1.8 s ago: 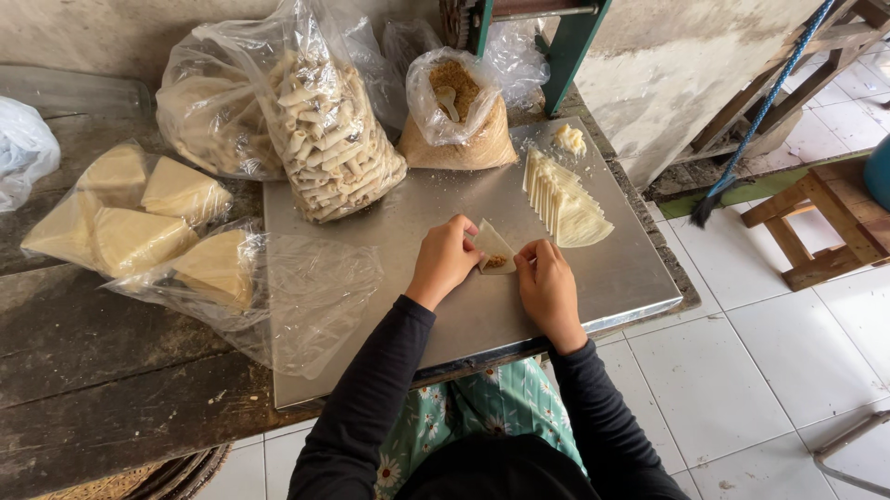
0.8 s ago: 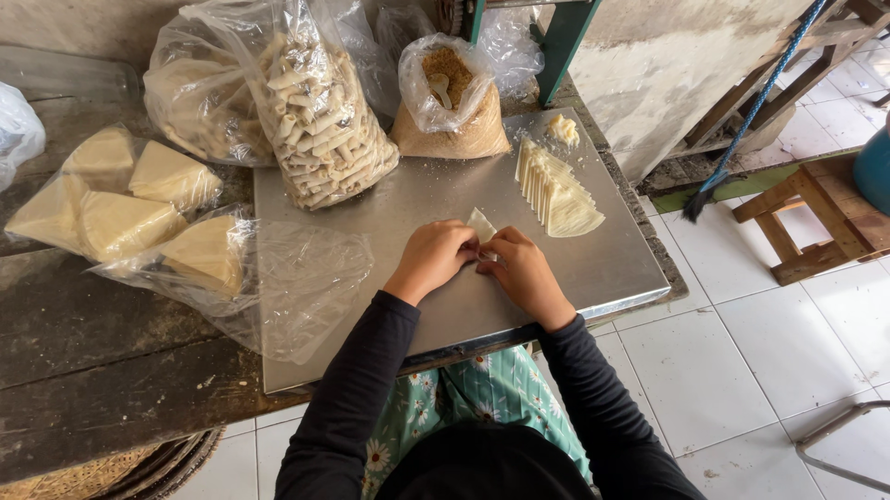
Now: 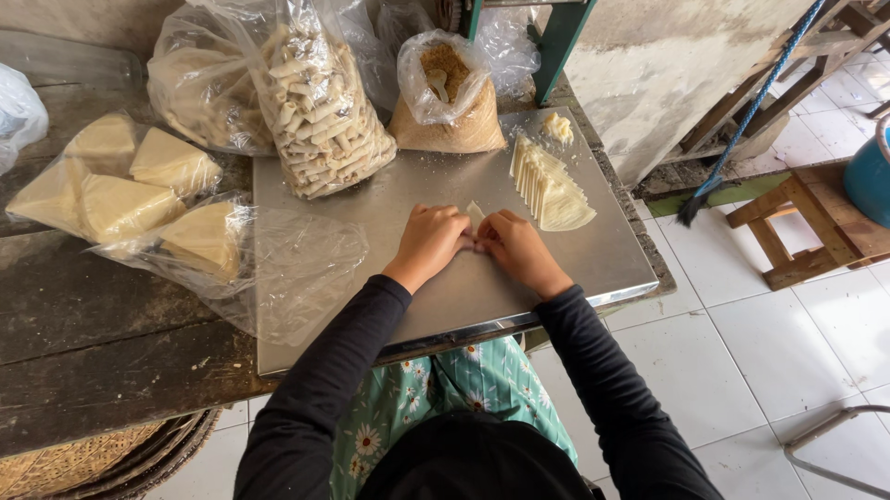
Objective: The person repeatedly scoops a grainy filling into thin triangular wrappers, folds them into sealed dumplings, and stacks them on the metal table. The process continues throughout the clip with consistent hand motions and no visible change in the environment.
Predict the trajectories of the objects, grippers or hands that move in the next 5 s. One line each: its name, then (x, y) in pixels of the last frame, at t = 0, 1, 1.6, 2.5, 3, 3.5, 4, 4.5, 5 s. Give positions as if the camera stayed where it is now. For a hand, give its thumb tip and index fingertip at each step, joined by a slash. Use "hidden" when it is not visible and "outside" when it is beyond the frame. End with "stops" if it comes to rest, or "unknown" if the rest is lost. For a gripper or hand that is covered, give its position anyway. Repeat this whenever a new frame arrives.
thin triangular pastry wrapper: (474, 225) (474, 226) (471, 222) (471, 201) hidden hidden hidden hidden hidden
thin triangular pastry wrapper: hidden hidden hidden hidden hidden (567, 215) (567, 206) (575, 185) (464, 206)
left hand: (471, 239)/(462, 236) (471, 231)/(463, 230) (466, 224)/(461, 224) (466, 180)/(458, 175) (337, 6)/(317, 13) outside (542, 224)/(542, 228) (541, 228)/(547, 211) (457, 199)/(450, 196)
right hand: (481, 240)/(484, 233) (482, 231)/(489, 229) (480, 224)/(486, 221) (474, 180)/(485, 173) (582, 174)/(590, 170) (571, 217)/(575, 207) (552, 237)/(556, 225) (589, 167)/(588, 165) (478, 195)/(473, 190)

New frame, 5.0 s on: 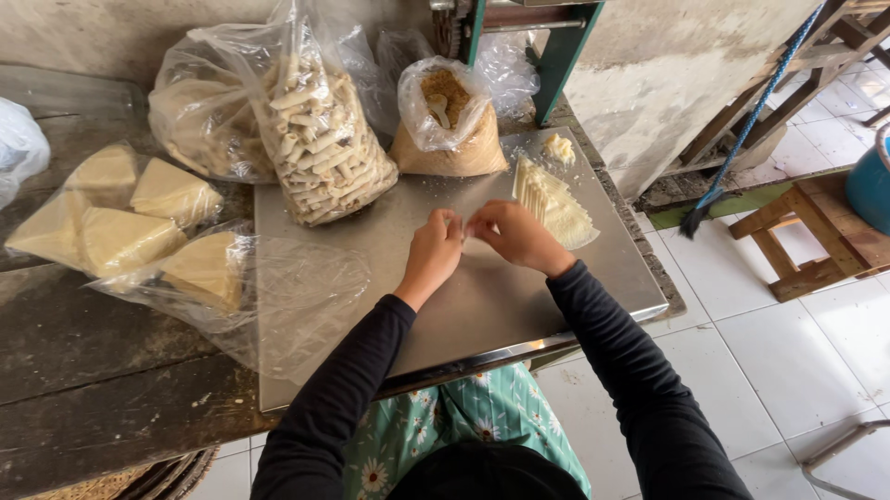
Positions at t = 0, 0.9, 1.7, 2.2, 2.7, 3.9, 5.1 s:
thin triangular pastry wrapper: (464, 231) (486, 242) stops
small pale plastic spoon: (439, 108) (442, 107) hidden hidden hidden (458, 92) (502, 238)
left hand: (458, 223)/(450, 220) (467, 252)/(460, 226) stops
right hand: (479, 220)/(473, 215) (454, 122)/(446, 112) (442, 78)/(444, 78) (442, 70)/(444, 62) (447, 73)/(445, 73) (481, 59)/(471, 73) (545, 223)/(528, 226)

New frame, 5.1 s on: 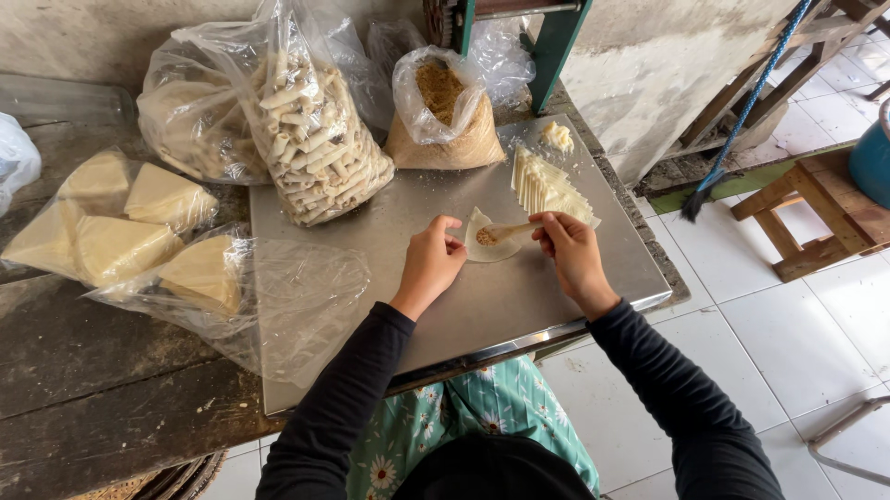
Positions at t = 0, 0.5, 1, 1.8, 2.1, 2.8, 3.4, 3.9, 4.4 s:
thin triangular pastry wrapper: (488, 240) (486, 239) (487, 238) (488, 237) (488, 235) (479, 229) (477, 232) (475, 227) (480, 237)
small pale plastic spoon: (505, 232) (496, 249) (518, 249) (434, 100) stops
left hand: (464, 248)/(457, 223) (463, 246)/(455, 222) (467, 246)/(458, 225) (475, 247)/(468, 236) (476, 249)/(474, 243) (478, 247)/(476, 249) (476, 239)/(472, 237) (469, 235)/(464, 238) (474, 243)/(471, 246)
right hand: (548, 215)/(530, 218) (534, 270)/(518, 260) (551, 269)/(539, 257) (512, 164)/(501, 158) (513, 248)/(522, 242) (485, 259)/(483, 243) (484, 239)/(489, 228) (481, 234)/(493, 229) (487, 250)/(492, 240)

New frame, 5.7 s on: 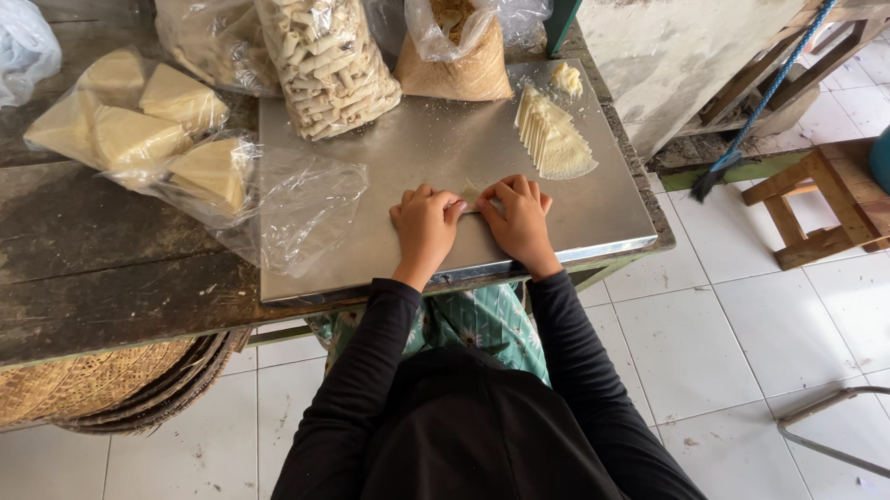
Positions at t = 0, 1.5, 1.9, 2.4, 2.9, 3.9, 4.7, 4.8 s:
thin triangular pastry wrapper: (470, 201) (446, 218) (444, 191) hidden hidden hidden hidden hidden
left hand: (463, 203)/(458, 204) (432, 213)/(418, 195) (426, 159)/(422, 149) outside outside (450, 62)/(447, 66) (465, 75)/(456, 72) (465, 78)/(455, 77)
right hand: (480, 203)/(483, 197) (458, 213)/(461, 197) (446, 162)/(457, 152) (519, 74)/(523, 73) (462, 41)/(452, 25) (480, 43)/(473, 23) (517, 41)/(505, 41) (516, 51)/(503, 51)

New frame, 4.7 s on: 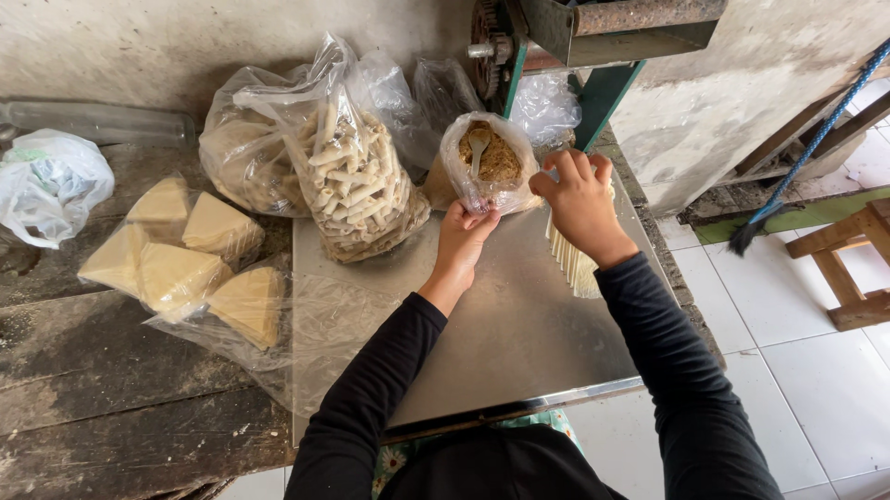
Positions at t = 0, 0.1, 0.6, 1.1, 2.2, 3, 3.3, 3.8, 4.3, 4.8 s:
thin triangular pastry wrapper: hidden hidden hidden (597, 271) (515, 281) (510, 284) (510, 284) (507, 285) stops
small pale plastic spoon: (477, 147) (477, 147) (477, 147) (477, 147) (477, 147) hidden hidden (472, 135) (474, 128) (498, 123)
left hand: (496, 213)/(487, 207) (496, 215)/(486, 211) (487, 221)/(472, 213) (571, 301)/(578, 285) (491, 271)/(482, 266) (489, 282)/(484, 271) (492, 283)/(484, 271) (483, 286)/(483, 269) (478, 285)/(477, 268) (486, 290)/(478, 272)
right hand: (549, 190)/(537, 189) (548, 196)/(535, 196) (543, 216)/(542, 206) (588, 302)/(589, 285) (516, 235)/(512, 226) (473, 180)/(476, 162) (476, 171)/(473, 159) (477, 138)/(467, 129) (478, 114)/(486, 114) (502, 111)/(507, 117)

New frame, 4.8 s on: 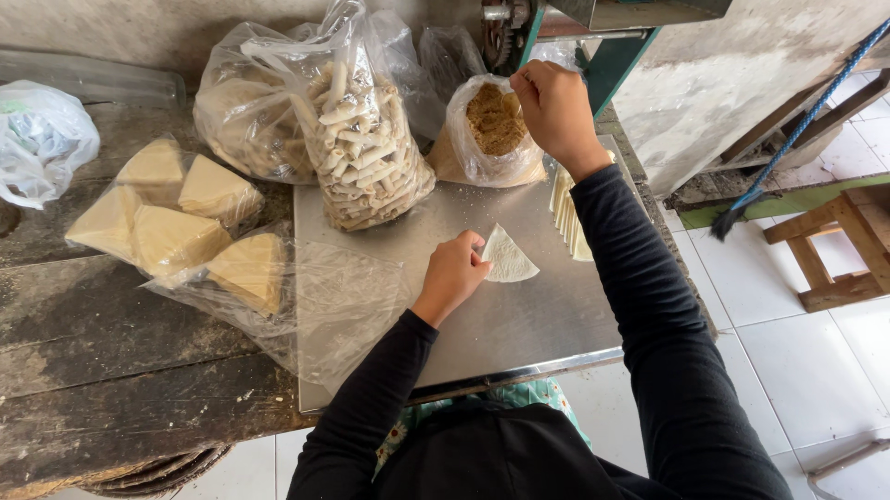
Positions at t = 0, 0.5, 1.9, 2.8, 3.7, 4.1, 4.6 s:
thin triangular pastry wrapper: (506, 258) (507, 259) (495, 272) (498, 277) (491, 267) stops
small pale plastic spoon: (510, 90) (516, 110) (515, 285) (496, 135) stops
left hand: (490, 264)/(481, 246) (485, 266)/(480, 247) (472, 277)/(465, 258) (477, 284)/(477, 261) (484, 288)/(486, 268) (484, 286)/(483, 283) (488, 282)/(480, 281)
right hand: (516, 77)/(520, 83) (549, 77)/(536, 92) (534, 295)/(528, 286) (520, 190)/(528, 168) (497, 292)/(494, 280) (497, 292)/(494, 281) (491, 279)/(493, 274)

